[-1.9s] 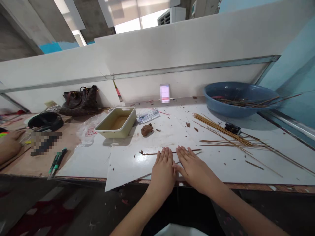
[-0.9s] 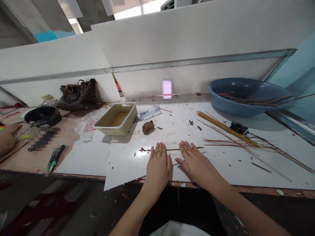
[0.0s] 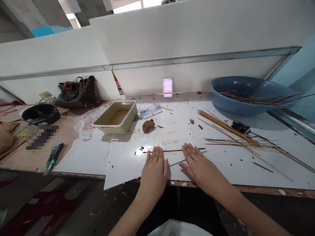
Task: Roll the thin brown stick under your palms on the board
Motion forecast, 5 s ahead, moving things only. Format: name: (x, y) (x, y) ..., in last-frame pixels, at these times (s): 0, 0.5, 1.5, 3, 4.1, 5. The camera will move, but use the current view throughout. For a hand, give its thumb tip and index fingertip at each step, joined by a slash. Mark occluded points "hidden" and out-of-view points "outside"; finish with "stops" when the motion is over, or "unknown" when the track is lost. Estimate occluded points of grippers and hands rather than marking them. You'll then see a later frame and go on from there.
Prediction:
left hand: (165, 161)/(163, 149) (163, 163)/(161, 150) (160, 166)/(157, 153) (170, 159)/(169, 145) (167, 163)/(163, 151) (163, 158)/(159, 147)
right hand: (180, 164)/(181, 147) (180, 166)/(182, 148) (182, 168)/(183, 150) (169, 161)/(172, 145) (173, 168)/(177, 149) (173, 161)/(176, 145)

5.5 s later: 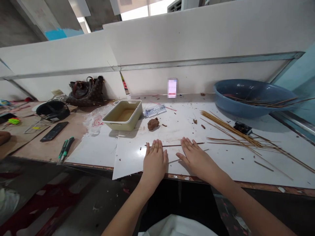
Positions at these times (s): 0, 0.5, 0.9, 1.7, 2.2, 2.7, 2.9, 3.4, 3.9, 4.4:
left hand: (165, 152)/(162, 142) (164, 152)/(160, 143) (162, 157)/(160, 146) (179, 161)/(177, 147) (177, 155)/(174, 143) (171, 156)/(171, 144) (170, 159)/(170, 147) (168, 157)/(167, 146) (166, 156)/(165, 145) (164, 154)/(163, 144)
right hand: (177, 156)/(180, 142) (177, 156)/(182, 142) (178, 160)/(182, 145) (175, 162)/(177, 146) (174, 155)/(177, 142) (173, 156)/(177, 142) (174, 160)/(178, 145) (175, 158)/(179, 144) stops

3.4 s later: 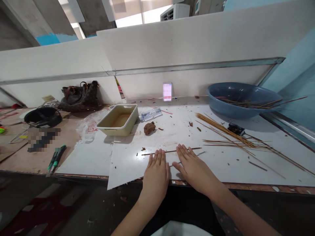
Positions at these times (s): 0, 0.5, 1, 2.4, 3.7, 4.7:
left hand: (165, 162)/(164, 150) (163, 161)/(162, 149) (162, 159)/(160, 148) (158, 165)/(156, 153) (170, 156)/(166, 146) (171, 164)/(168, 151)

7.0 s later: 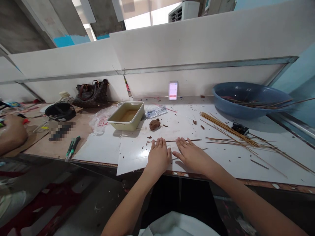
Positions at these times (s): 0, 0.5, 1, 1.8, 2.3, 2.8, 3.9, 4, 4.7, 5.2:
small piece of brown dough: hidden hidden hidden (173, 133) (173, 145) (156, 122) hidden hidden hidden hidden
left hand: (169, 149)/(165, 141) (148, 138)/(147, 135) (161, 126)/(162, 126) (175, 136)/(175, 135) (175, 148)/(174, 146) (157, 133)/(160, 129) (148, 141)/(150, 142) (148, 141)/(150, 141) (150, 142)/(151, 144) (150, 142)/(153, 145)
right hand: (173, 154)/(173, 140) (174, 155)/(175, 141) (174, 156)/(175, 142) (177, 147)/(176, 135) (174, 151)/(174, 151) (174, 151)/(173, 153) (181, 152)/(177, 144) (181, 152)/(178, 144) (180, 153)/(178, 140) (180, 153)/(178, 142)

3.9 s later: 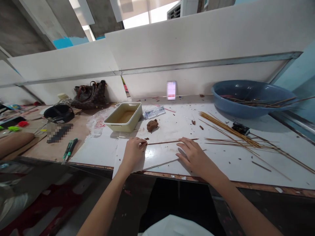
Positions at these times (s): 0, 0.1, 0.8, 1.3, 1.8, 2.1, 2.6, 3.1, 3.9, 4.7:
left hand: (145, 143)/(148, 144) (145, 142)/(148, 143) (147, 144)/(149, 145) (147, 144)/(150, 147) (145, 148)/(150, 148) (142, 145)/(148, 145) (143, 149)/(150, 145) (143, 150)/(150, 145) (147, 149)/(150, 148) (146, 146)/(150, 147)
right hand: (178, 154)/(175, 146) (179, 154)/(176, 146) (178, 155)/(176, 142) (178, 155)/(176, 143) (179, 155)/(176, 143) (179, 155)/(176, 143) (178, 157)/(176, 142) (174, 156)/(174, 141) (176, 157)/(174, 143) (174, 145)/(173, 148)

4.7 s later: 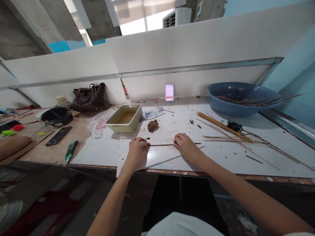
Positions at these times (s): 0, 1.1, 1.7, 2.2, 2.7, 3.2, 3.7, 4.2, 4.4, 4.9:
thin brown coated stick: (173, 145) (176, 143) (177, 142) (177, 144) (176, 143) (178, 142) (179, 142) stops
left hand: (147, 145)/(151, 146) (150, 145)/(152, 147) (154, 146)/(152, 145) (153, 145)/(152, 144) (151, 144)/(151, 146) (153, 145)/(152, 146) (153, 146)/(154, 146) (154, 146)/(155, 147) (154, 146)/(155, 148) (155, 147)/(157, 142)
right hand: (175, 143)/(174, 146) (180, 143)/(177, 147) (183, 145)/(178, 147) (184, 146)/(178, 147) (184, 146)/(177, 147) (182, 143)/(178, 146) (182, 142)/(179, 146) stops

